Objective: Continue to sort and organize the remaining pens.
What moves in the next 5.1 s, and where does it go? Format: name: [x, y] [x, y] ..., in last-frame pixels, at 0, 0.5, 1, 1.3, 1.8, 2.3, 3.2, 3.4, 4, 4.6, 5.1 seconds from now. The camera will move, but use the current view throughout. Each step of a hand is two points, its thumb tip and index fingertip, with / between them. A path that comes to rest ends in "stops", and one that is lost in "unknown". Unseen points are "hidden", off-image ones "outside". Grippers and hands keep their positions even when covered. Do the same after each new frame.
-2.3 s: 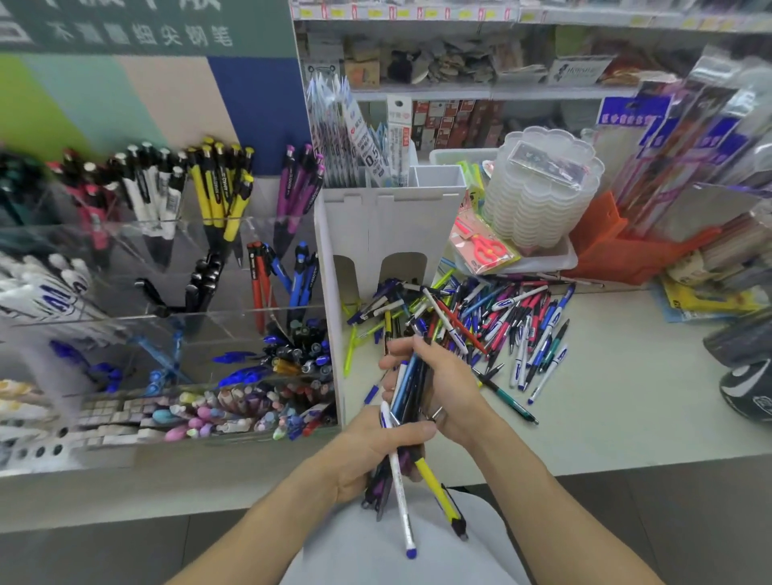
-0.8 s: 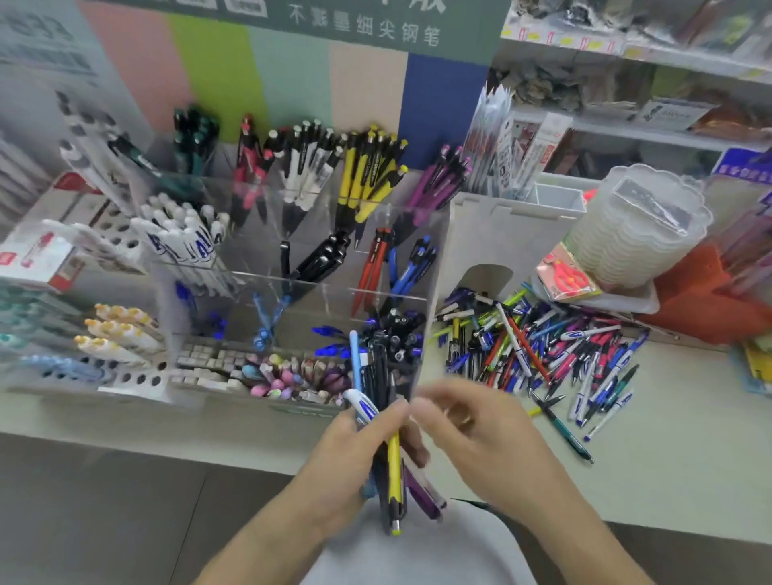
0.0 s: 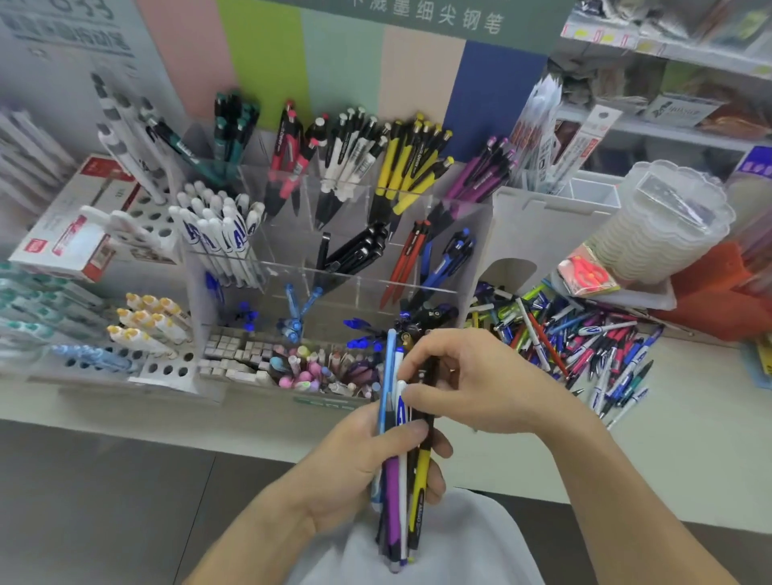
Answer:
bunch of black pens: [421, 404] [408, 403] [430, 376] [436, 370] [367, 381] [377, 394] [376, 425] [367, 403] [391, 279] [345, 241] [342, 235]
white pen with blue logo: [402, 446] [381, 451] [377, 436] [362, 414] [340, 410] [345, 401] [328, 380] [300, 358] [260, 324] [310, 242] [275, 240]
white pen with blue logo: [398, 374] [384, 369] [382, 371] [362, 368] [305, 353] [317, 363] [304, 348] [268, 337] [213, 300] [230, 279] [243, 264]
light blue pen: [385, 404] [369, 402] [365, 405] [351, 389] [302, 372] [311, 372] [296, 362] [263, 353] [208, 310] [287, 230] [246, 226]
yellow and black pen: [421, 473] [408, 476] [389, 490] [363, 474] [359, 452] [370, 457] hidden hidden hidden hidden hidden
purple and black pen: [392, 489] [371, 494] [367, 496] [351, 495] [345, 455] [357, 464] [331, 465] [327, 444] [294, 394] [292, 367] [291, 347]
left hand: [433, 423]/[436, 420] [409, 437]/[426, 429] [413, 428]/[412, 445] [404, 447]/[410, 433] [366, 389]/[375, 349] [375, 397]/[377, 358] [374, 391]/[371, 381] [351, 372]/[351, 373] [312, 311]/[305, 312] [351, 249]/[330, 242] [315, 240]/[302, 246]
right hand: [408, 386]/[402, 380] [403, 376]/[405, 367] [447, 330]/[467, 327] [435, 343]/[453, 341] [378, 403]/[393, 400] [358, 420]/[362, 436] [371, 434]/[357, 447] [380, 395]/[388, 408] [429, 254]/[430, 278] [356, 228]/[376, 204] [348, 238]/[354, 207]

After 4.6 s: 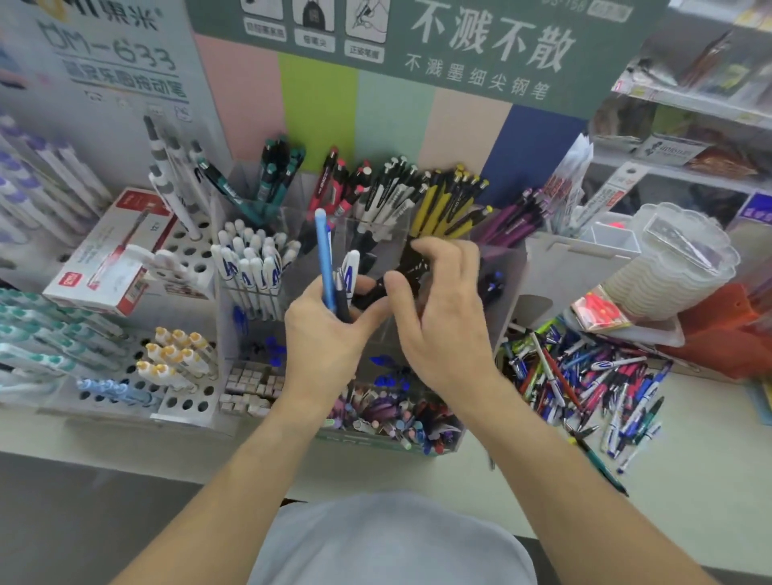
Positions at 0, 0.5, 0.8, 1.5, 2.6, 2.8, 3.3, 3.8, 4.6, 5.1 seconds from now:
white pen with blue logo: [349, 283] [315, 282] [303, 299] [399, 401] [371, 400] [370, 377] [453, 385] [397, 481] [318, 238] [310, 279]
white pen with blue logo: [275, 323] [285, 307] [290, 298] [354, 363] [367, 397] [379, 386] [505, 297] [386, 483] [327, 254] [321, 290]
light blue pen: [327, 271] [288, 268] [272, 287] [337, 383] [354, 420] [361, 423] [363, 397] [340, 379] [186, 320] [251, 352]
yellow and black pen: hidden hidden hidden [363, 458] [379, 503] [386, 507] [371, 515] [347, 497] [258, 415] [304, 438]
purple and black pen: [334, 413] [330, 391] [328, 380] [344, 458] [365, 523] [372, 523] [353, 503] [330, 503] [244, 421] [285, 427]
left hand: [390, 292]/[368, 284] [356, 283]/[340, 287] [339, 297]/[336, 300] [383, 388]/[413, 384] [380, 481]/[413, 427] [393, 488]/[421, 432] [396, 441]/[405, 421] [387, 419]/[381, 423] [246, 322]/[256, 322] [268, 346]/[295, 357]
right hand: [396, 272]/[414, 248] [383, 278]/[389, 248] [363, 289]/[381, 256] [410, 348]/[404, 333] [379, 430]/[376, 426] [363, 396]/[373, 397] [478, 314]/[456, 337] [382, 481]/[362, 507] [342, 227]/[335, 225] [336, 260]/[330, 240]

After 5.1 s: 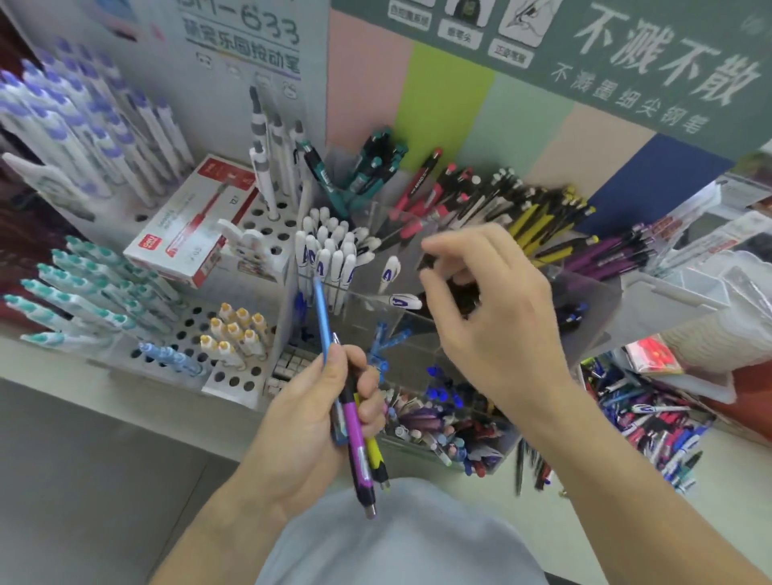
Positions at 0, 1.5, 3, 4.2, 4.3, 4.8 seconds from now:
yellow and black pen: [373, 449] [517, 352] [737, 255] [560, 214] [560, 219] [547, 260]
purple and black pen: [355, 434] [504, 397] [591, 207] [619, 257] [609, 256] [602, 255]
left hand: [346, 347]/[369, 362] [332, 351]/[336, 333] [599, 227]/[609, 200] [571, 224]/[585, 204] [563, 215]/[570, 203] [650, 339]/[670, 330]
right hand: [432, 270]/[429, 249] [539, 375]/[521, 351] outside/[730, 252] [651, 240]/[670, 225] [637, 250]/[652, 224] [707, 336]/[708, 323]

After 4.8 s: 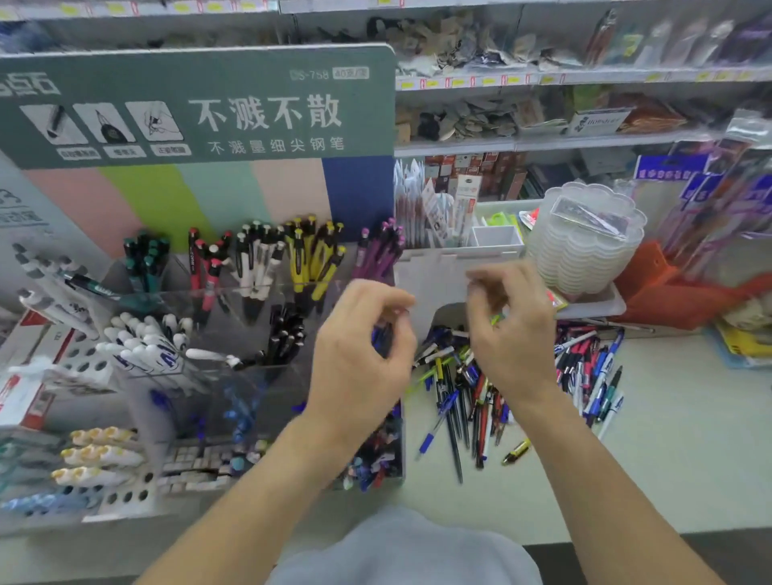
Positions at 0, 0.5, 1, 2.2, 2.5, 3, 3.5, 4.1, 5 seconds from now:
bunch of assorted pens: [478, 408] [478, 408] [487, 404] [475, 404] [457, 416] [446, 402] [463, 407] [484, 429] [479, 432]
left hand: [399, 313]/[405, 300] [472, 429]/[432, 410] [492, 419]/[466, 408] [478, 444]/[478, 440] [462, 445]/[449, 447] [457, 404]/[451, 409] [469, 409]/[464, 415] [493, 415]/[488, 416] [499, 429]/[496, 431]
right hand: [476, 283]/[469, 273] [546, 458]/[567, 434] [497, 422]/[517, 428] [501, 395]/[519, 427] [483, 374]/[521, 359] [501, 399]/[507, 388] [489, 397]/[513, 387] [488, 424]/[485, 445] [504, 397]/[496, 418]

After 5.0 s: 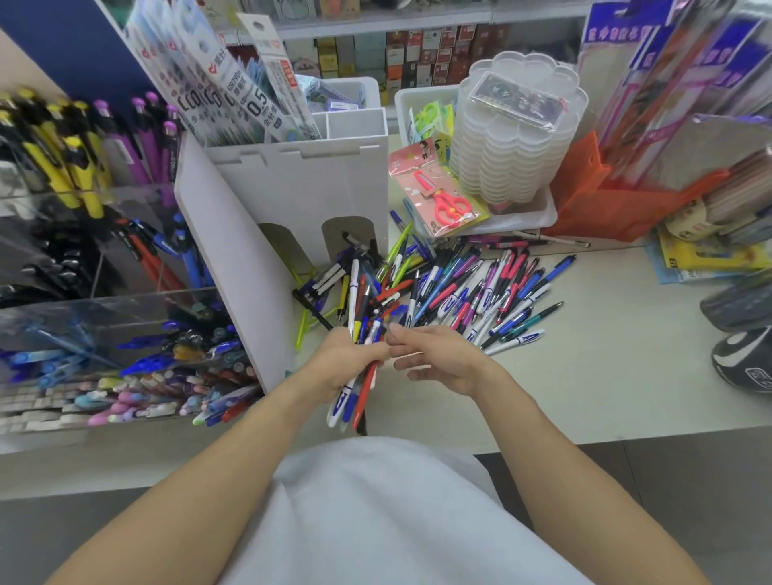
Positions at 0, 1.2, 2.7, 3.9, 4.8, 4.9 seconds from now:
bunch of assorted pens: [359, 362] [326, 368] [362, 341] [316, 387] [271, 411] [265, 410]
bunch of black pens: hidden hidden hidden [324, 337] [278, 369] [274, 364]
left hand: [384, 357]/[378, 360] [356, 362]/[346, 360] [397, 347]/[393, 332] [353, 400]/[360, 387] [299, 412]/[319, 404] [293, 409]/[315, 401]
right hand: [387, 325]/[384, 346] [367, 361]/[369, 385] [350, 302]/[365, 261] [344, 328]/[335, 305] [270, 348]/[275, 329] [272, 336]/[277, 322]

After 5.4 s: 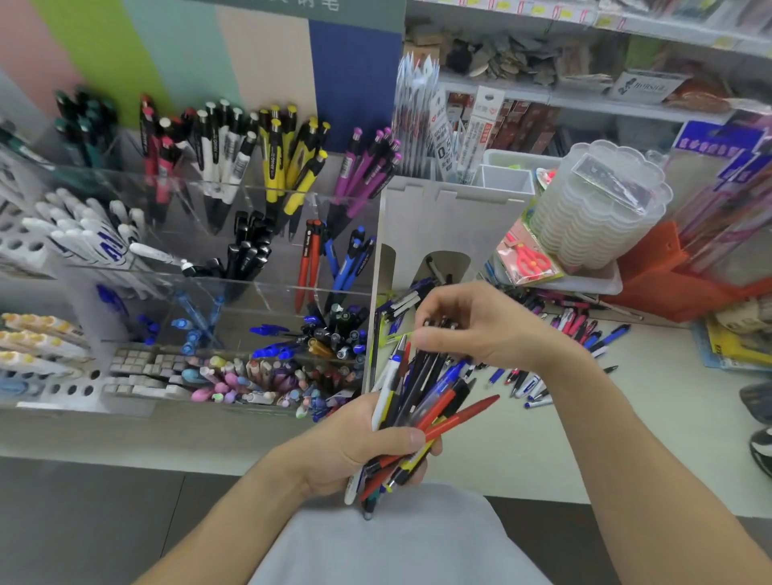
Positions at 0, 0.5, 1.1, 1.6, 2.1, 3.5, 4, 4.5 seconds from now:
bunch of assorted pens: [404, 422] [386, 426] [387, 409] [379, 407] [347, 389] [126, 348] [155, 370] [252, 390]
bunch of black pens: [425, 368] [448, 366] [478, 345] [461, 375] [435, 360] [218, 256] [237, 241] [237, 241]
left hand: [432, 435]/[436, 424] [425, 449]/[405, 425] [406, 439]/[422, 394] [422, 409]/[416, 391] [373, 350]/[392, 362] [184, 343]/[179, 328] [158, 340]/[228, 353] [274, 374]/[303, 365]
right hand: [410, 335]/[418, 336] [485, 360]/[492, 347] [525, 341]/[509, 332] [500, 348]/[487, 346] [478, 344]/[467, 340] [194, 240]/[207, 224] [215, 226]/[225, 205] [282, 324]/[272, 295]

